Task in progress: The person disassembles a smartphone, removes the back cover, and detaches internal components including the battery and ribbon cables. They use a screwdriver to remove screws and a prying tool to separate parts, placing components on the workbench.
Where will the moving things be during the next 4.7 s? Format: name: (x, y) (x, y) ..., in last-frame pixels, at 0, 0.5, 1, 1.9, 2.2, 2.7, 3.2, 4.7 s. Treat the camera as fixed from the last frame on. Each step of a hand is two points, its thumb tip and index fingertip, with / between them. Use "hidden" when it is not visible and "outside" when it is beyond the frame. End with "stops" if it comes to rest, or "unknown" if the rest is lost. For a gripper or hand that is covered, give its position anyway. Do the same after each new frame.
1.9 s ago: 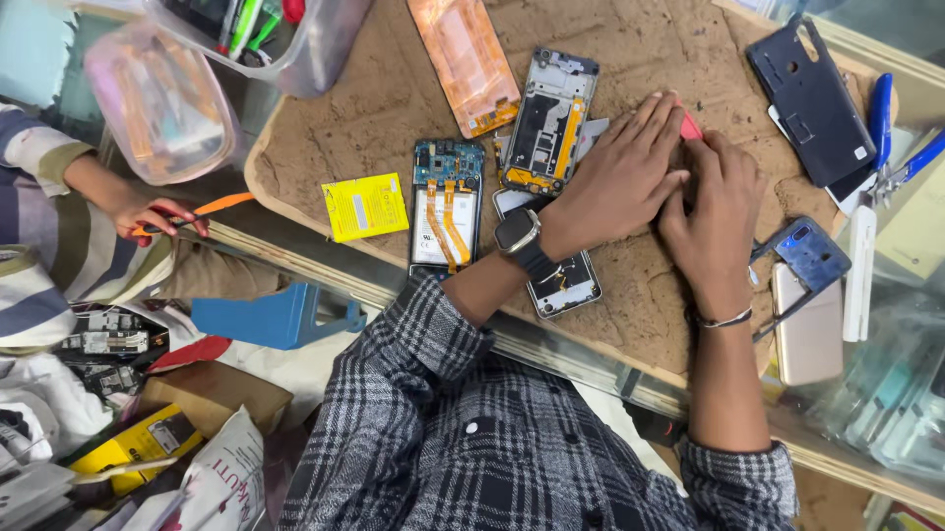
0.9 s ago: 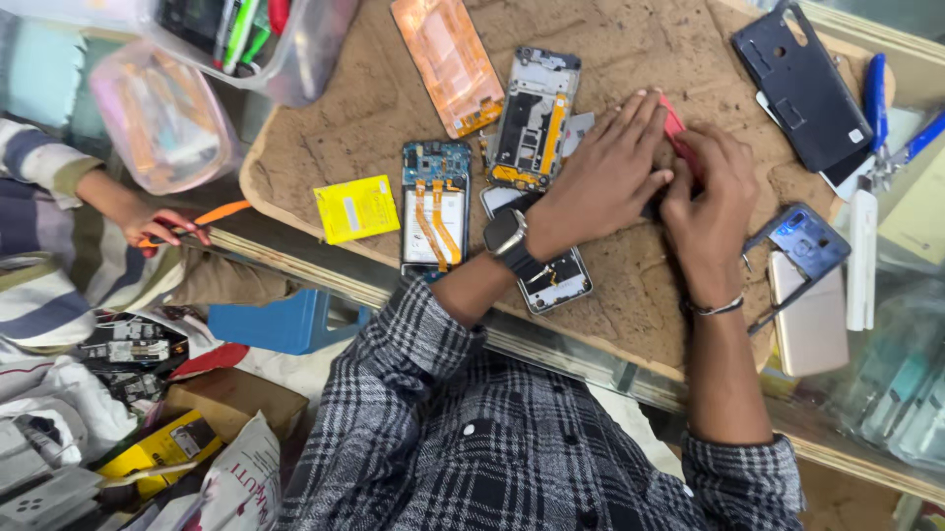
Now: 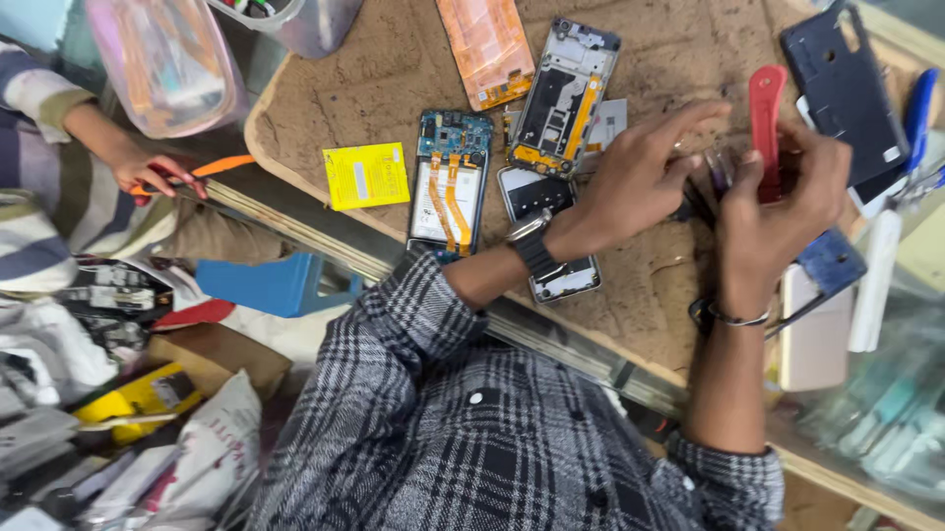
grey phone mid-frame with orange ribbon cable: (564, 97) (564, 97) (564, 97) (564, 97) (564, 97) (571, 95) (585, 106) (691, 81)
red prying tool: (766, 130) (698, 106) (693, 117) (705, 106) (707, 132) (699, 138) (725, 143) (725, 143)
left hand: (694, 164)/(728, 102) (705, 176)/(739, 140) (724, 213)/(737, 167) (726, 177)/(752, 114) (596, 65)/(569, 1) (559, 64)/(540, 10) (576, 78)/(560, 30) (660, 64)/outside
right hand: (758, 166)/(774, 133) (713, 174)/(729, 138) (712, 159)/(721, 150) (723, 165)/(734, 144) (714, 168)/(722, 149) (706, 164)/(718, 139) (616, 174)/(627, 149) (672, 154)/(666, 173)

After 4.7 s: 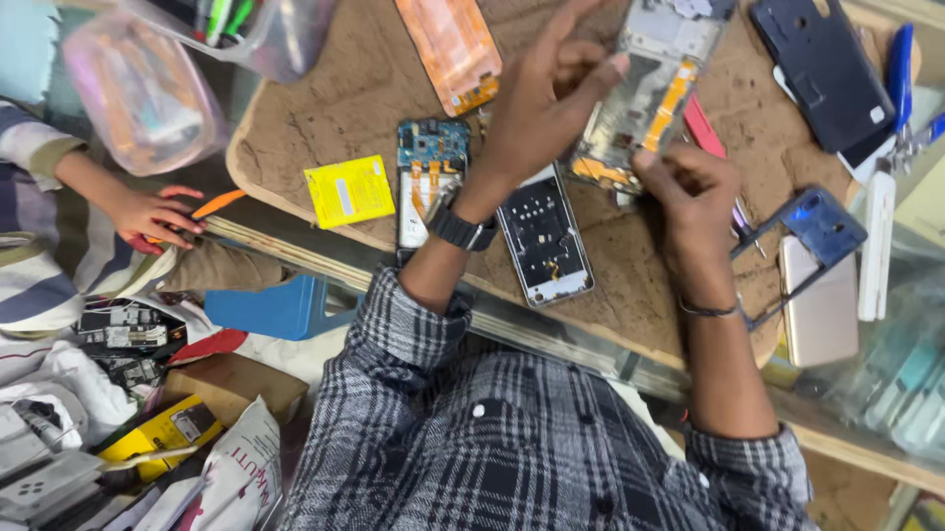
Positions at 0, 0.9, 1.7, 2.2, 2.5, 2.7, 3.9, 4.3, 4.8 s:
grey phone mid-frame with orange ribbon cable: (653, 86) (644, 74) (599, 72) (591, 70) (593, 76) (599, 92) (645, 81) (637, 88) (631, 95)
left hand: (619, 72)/outside (616, 75)/(620, 41) (566, 42)/(661, 32) (558, 43)/(638, 12) (560, 47)/(637, 7) (574, 53)/(646, 28) (653, 196)/(693, 101) (643, 201)/(680, 101) (643, 195)/(675, 113)
right hand: (642, 155)/(640, 174) (629, 184)/(621, 169) (604, 190)/(606, 158) (688, 163)/(706, 122) (694, 191)/(696, 170) (650, 236)/(637, 189) (703, 189)/(701, 182) (683, 193)/(687, 186) (675, 201)/(683, 187)

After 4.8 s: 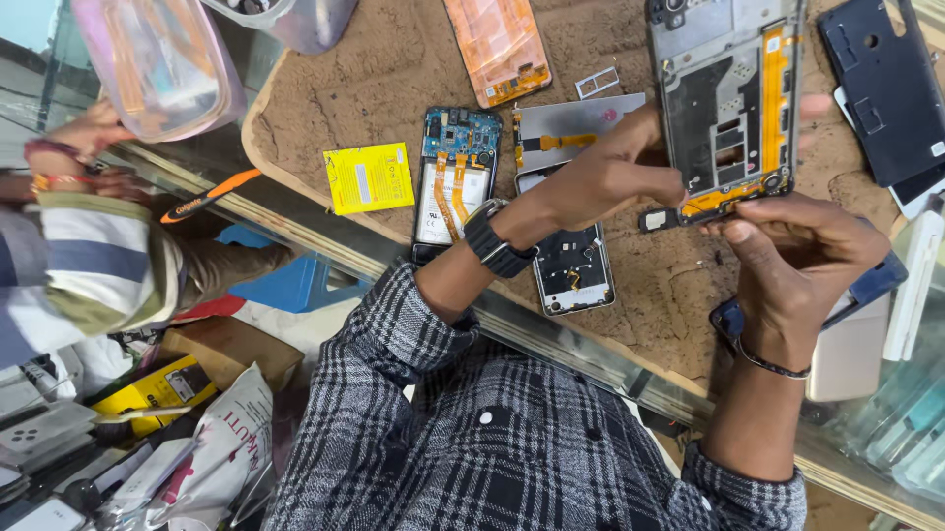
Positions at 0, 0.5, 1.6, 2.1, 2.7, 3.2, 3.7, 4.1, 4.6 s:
grey phone mid-frame with orange ribbon cable: (727, 96) (723, 91) (723, 82) (740, 85) (735, 88) (731, 91) (717, 85) (698, 83) (699, 82)
left hand: (702, 205)/(756, 114) (678, 172)/(700, 104) (684, 179)/(702, 78) (695, 189)/(717, 96) (705, 199)/(720, 94) (699, 193)/(731, 95) (713, 181)/(716, 87) (717, 171)/(727, 107) (719, 170)/(727, 98)
right hand: (737, 216)/(748, 201) (730, 208)/(740, 193) (773, 194)/(817, 182) (767, 178)/(785, 180) (763, 183)/(780, 181) (762, 177)/(777, 183) (749, 176)/(764, 184) (741, 176)/(767, 170) (749, 179)/(762, 169)

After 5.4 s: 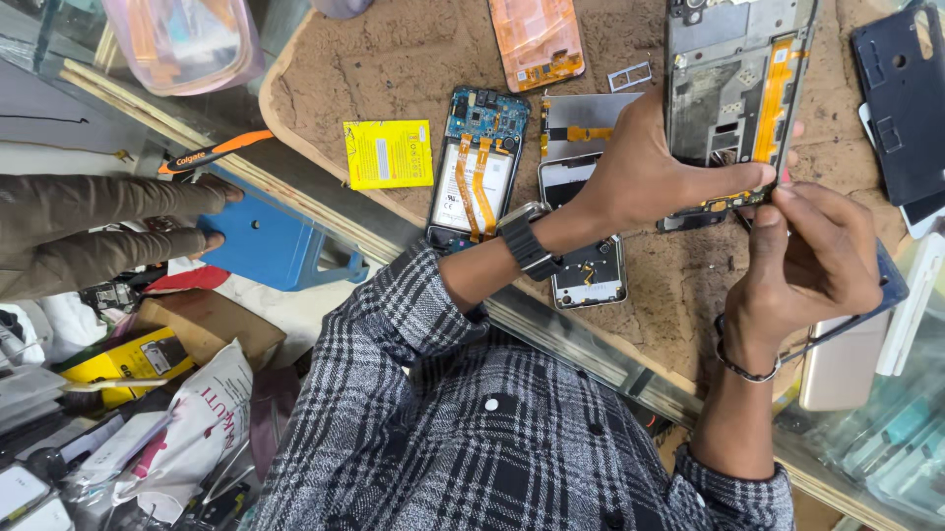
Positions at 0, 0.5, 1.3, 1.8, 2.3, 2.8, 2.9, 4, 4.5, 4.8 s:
grey phone mid-frame with orange ribbon cable: (737, 86) (758, 89) (781, 98) (767, 95) (772, 102) (771, 107) (770, 101) (716, 197) (651, 216) (642, 219)
left hand: (763, 175)/(772, 115) (762, 179)/(764, 137) (761, 193)/(758, 84) (748, 193)/(749, 112) (745, 200)/(755, 132) (743, 213)/(753, 147) (738, 214)/(750, 151) (673, 307)/(684, 253) (631, 302)/(618, 190) (628, 301)/(615, 192)
right hand: (769, 195)/(782, 194) (781, 198)/(789, 177) (762, 191)/(785, 182) (771, 191)/(787, 184) (761, 202)/(778, 197) (760, 206)/(778, 193) (756, 209)/(769, 202) (722, 264)/(730, 263) (659, 297)/(665, 283) (654, 286)/(659, 282)

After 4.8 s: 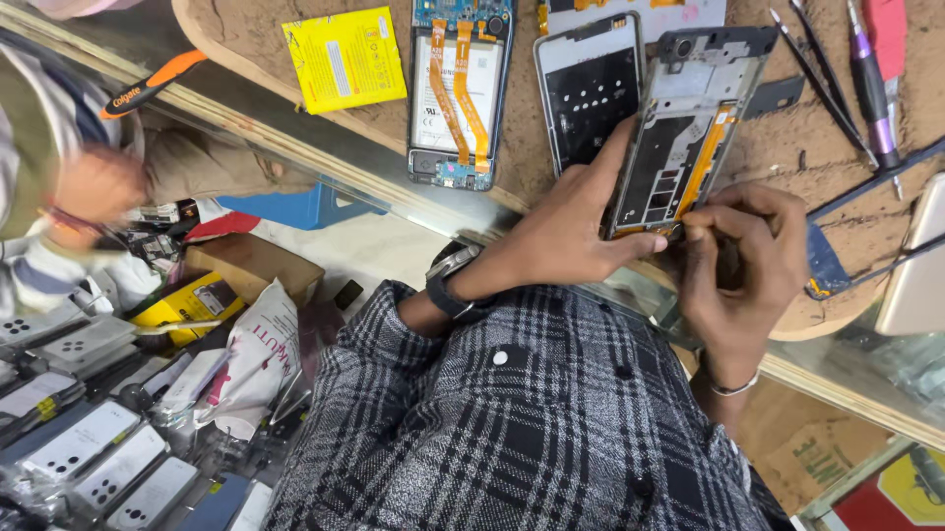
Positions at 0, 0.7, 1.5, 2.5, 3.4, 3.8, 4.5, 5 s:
left hand: (662, 245)/(650, 101) (663, 252)/(658, 120) (660, 253)/(652, 112) (668, 239)/(657, 117) (666, 237)/(648, 114) (670, 233)/(661, 135) (691, 239)/(687, 164) (688, 231)/(680, 155)
right hand: (698, 224)/(705, 220) (699, 238)/(708, 229) (689, 242)/(699, 236) (706, 244)/(733, 226) (686, 252)/(707, 240) (701, 253)/(720, 233) (714, 263)/(737, 243) (702, 262)/(730, 230)

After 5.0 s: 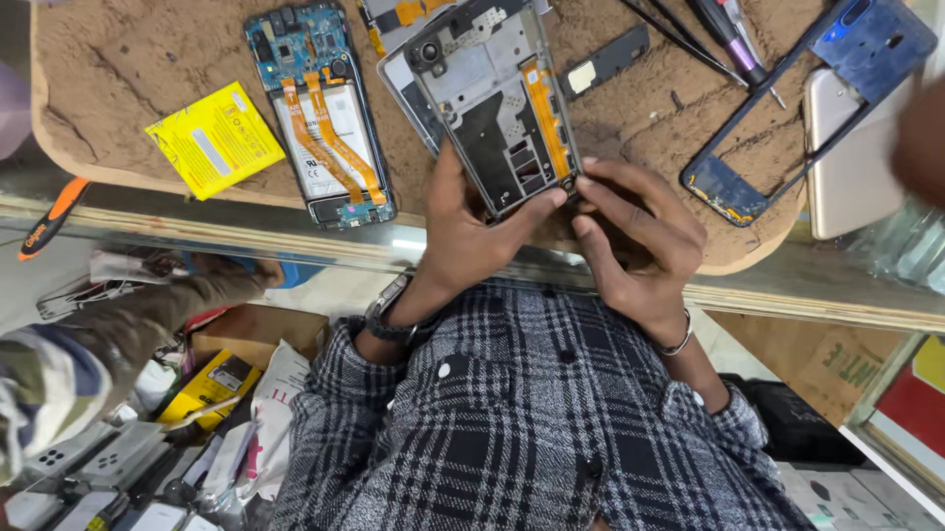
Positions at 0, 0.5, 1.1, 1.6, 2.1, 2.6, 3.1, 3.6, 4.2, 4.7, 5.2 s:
left hand: (553, 195)/(512, 128) (550, 194)/(504, 131) (549, 196)/(506, 124) (548, 200)/(504, 126) (546, 197)/(501, 122) (541, 187)/(493, 117) (539, 182)/(497, 124) (542, 183)/(499, 127) (540, 186)/(498, 130) (542, 195)/(500, 138) (546, 202)/(501, 130)
right hand: (579, 219)/(585, 181) (577, 223)/(586, 175) (587, 211)/(592, 176) (582, 211)/(584, 182) (574, 216)/(577, 178) (579, 211)/(585, 170) (568, 206)/(571, 192) (576, 207)/(572, 191) (579, 211)/(574, 190) (577, 211)/(575, 197) (588, 199)/(602, 169)

